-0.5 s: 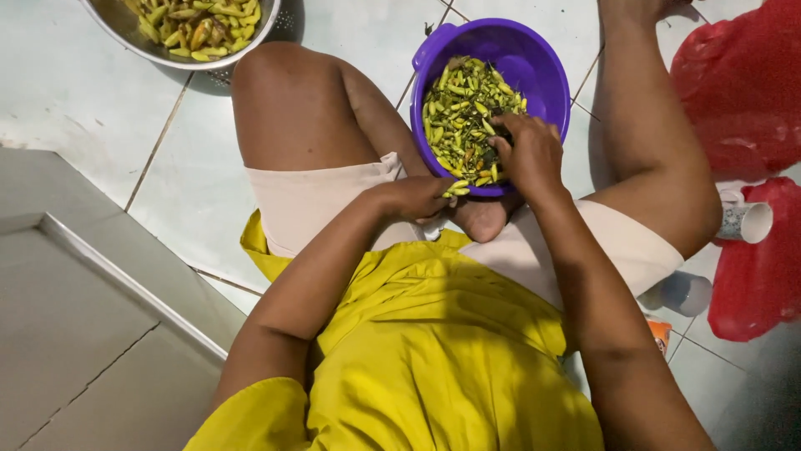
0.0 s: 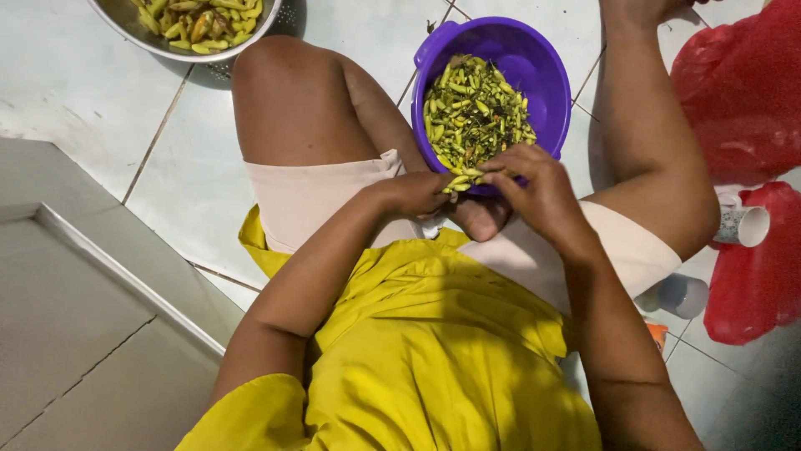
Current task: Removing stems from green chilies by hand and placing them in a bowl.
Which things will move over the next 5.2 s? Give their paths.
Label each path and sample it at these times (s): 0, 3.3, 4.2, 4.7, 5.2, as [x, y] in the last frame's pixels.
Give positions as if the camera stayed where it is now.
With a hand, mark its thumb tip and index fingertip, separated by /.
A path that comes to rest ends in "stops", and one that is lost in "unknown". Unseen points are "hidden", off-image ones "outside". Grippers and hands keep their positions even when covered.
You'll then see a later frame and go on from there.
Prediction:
handful of green chilies: [458, 184] [450, 181] [441, 173] [414, 101] hidden
left hand: [451, 203]/[455, 195] [440, 196]/[454, 180] [429, 188]/[442, 190] [424, 110]/[427, 125] outside
right hand: [490, 180]/[484, 170] outside outside outside [782, 12]/[718, 28]

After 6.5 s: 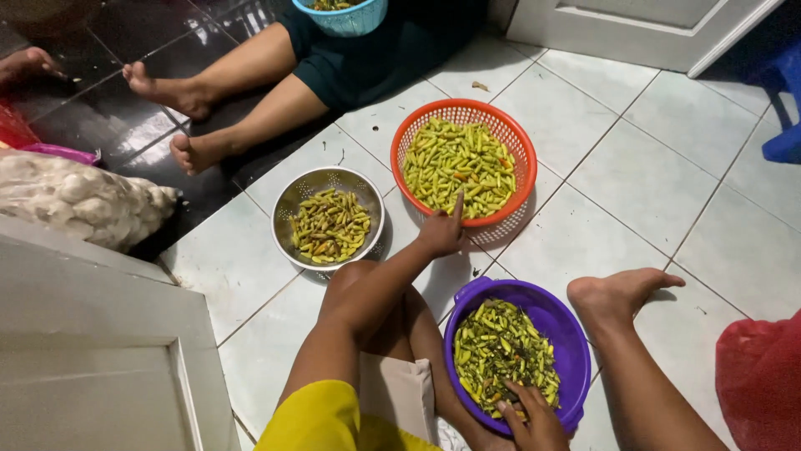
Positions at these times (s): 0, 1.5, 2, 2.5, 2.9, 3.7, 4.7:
orange plastic basket of chilies: [463, 164] [455, 184] stops
left hand: [463, 230]/[460, 191] [465, 271]/[461, 231] [488, 320]/[498, 286] [487, 346]/[494, 331] [481, 345]/[488, 332] [475, 332]/[480, 318] [467, 309]/[481, 293]
right hand: [686, 290]/[669, 294] [519, 306]/[519, 290] [516, 328]/[524, 320] [495, 340]/[501, 334] [496, 333]/[493, 333] [507, 305]/[508, 295] [542, 340]/[537, 331]

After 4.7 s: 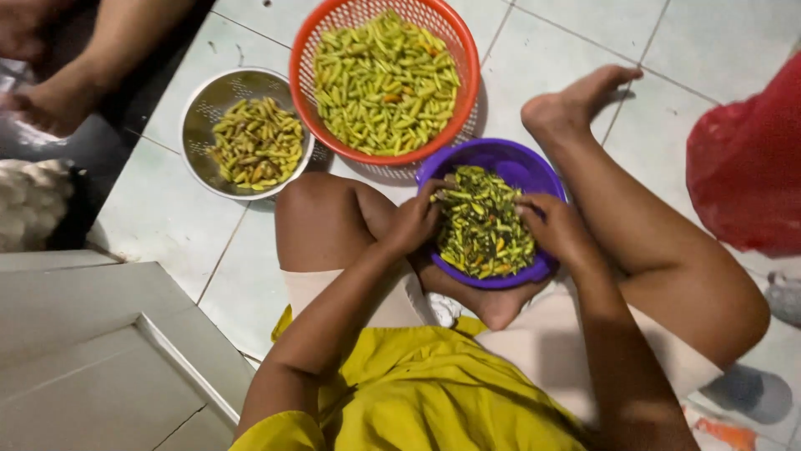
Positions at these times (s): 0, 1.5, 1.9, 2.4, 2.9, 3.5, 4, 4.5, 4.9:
green chili: hidden [480, 209] [481, 213] [468, 221] hidden hidden hidden hidden hidden
left hand: [438, 209]/[448, 188] [462, 204]/[475, 189] [470, 223]/[482, 207] [465, 225]/[470, 216] [404, 133]/[407, 118] [478, 204]/[484, 187] [476, 214]/[479, 208] [477, 228]/[480, 219] [438, 210]/[450, 212]
right hand: [521, 214]/[515, 205] [498, 226]/[491, 212] [493, 223]/[496, 215] [492, 238]/[490, 230] [507, 232]/[497, 210] [510, 205]/[511, 197] [501, 215]/[503, 207] [500, 226]/[500, 215] [503, 210]/[505, 183]

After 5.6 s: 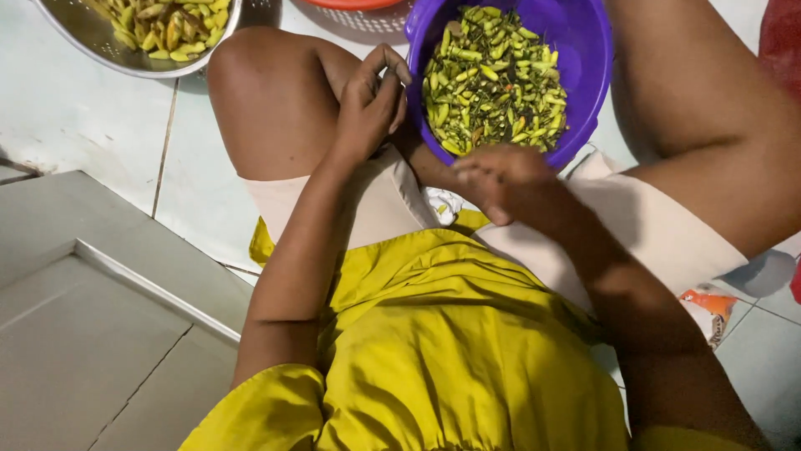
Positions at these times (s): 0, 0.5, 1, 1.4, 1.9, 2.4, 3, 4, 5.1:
green chili: hidden hidden hidden hidden hidden [494, 126] [474, 146] hidden hidden
green chili: hidden hidden hidden hidden hidden hidden hidden [462, 125] [445, 124]
left hand: [400, 72]/[406, 82] [406, 97]/[419, 98] [410, 95]/[422, 97] [413, 99]/[426, 105] [430, 111]/[445, 116] [471, 134]/[482, 120] [467, 154]/[483, 132] [455, 136]/[470, 115] [445, 137]/[453, 115]
right hand: [467, 178]/[460, 169] [441, 211]/[449, 214] [508, 21]/[500, 7] [494, 99]/[497, 87] [528, 116]/[531, 72] [513, 145]/[510, 123] [488, 153]/[481, 134] [481, 129]/[480, 124] [489, 78]/[489, 75]

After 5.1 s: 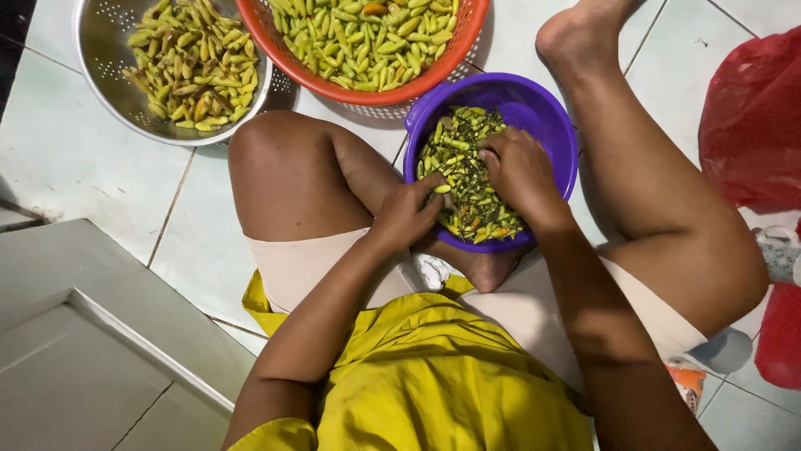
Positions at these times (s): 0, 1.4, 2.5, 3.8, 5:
green chili: hidden [500, 180] [471, 181] hidden hidden
left hand: [442, 200]/[450, 182] [488, 179]/[501, 168] [458, 171]/[478, 179] [381, 54]/[396, 30] [441, 147]/[454, 143]
right hand: [482, 152]/[482, 149] [511, 193]/[507, 179] [504, 177]/[505, 159] [535, 176]/[539, 162] [512, 132]/[501, 110]

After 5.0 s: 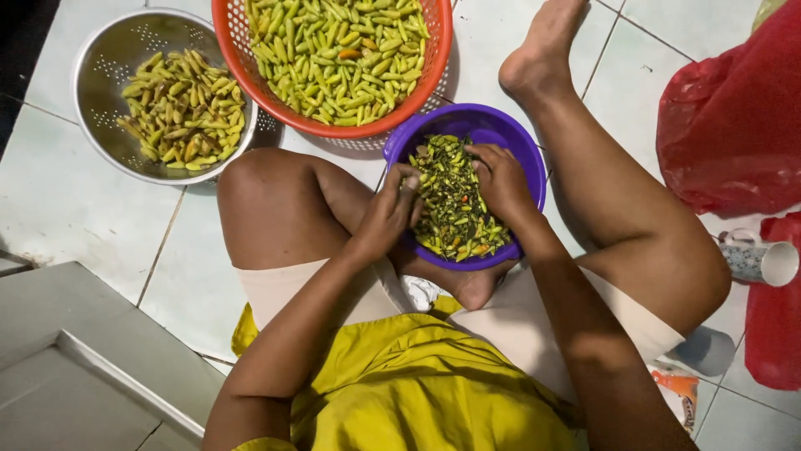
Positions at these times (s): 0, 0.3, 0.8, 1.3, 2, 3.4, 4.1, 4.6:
left hand: [410, 179]/[423, 175] [367, 134]/[381, 123] [422, 165]/[427, 131] [409, 175]/[417, 143] [446, 218]/[441, 206] [360, 122]/[378, 136] [459, 208]/[466, 215] [451, 214]/[461, 228]
right hand: [477, 164]/[465, 145] [475, 179]/[473, 168] [485, 202]/[480, 192] [459, 160]/[450, 150] [459, 215]/[458, 206] [462, 171]/[455, 160] [473, 207]/[476, 196] [478, 173]/[474, 152]

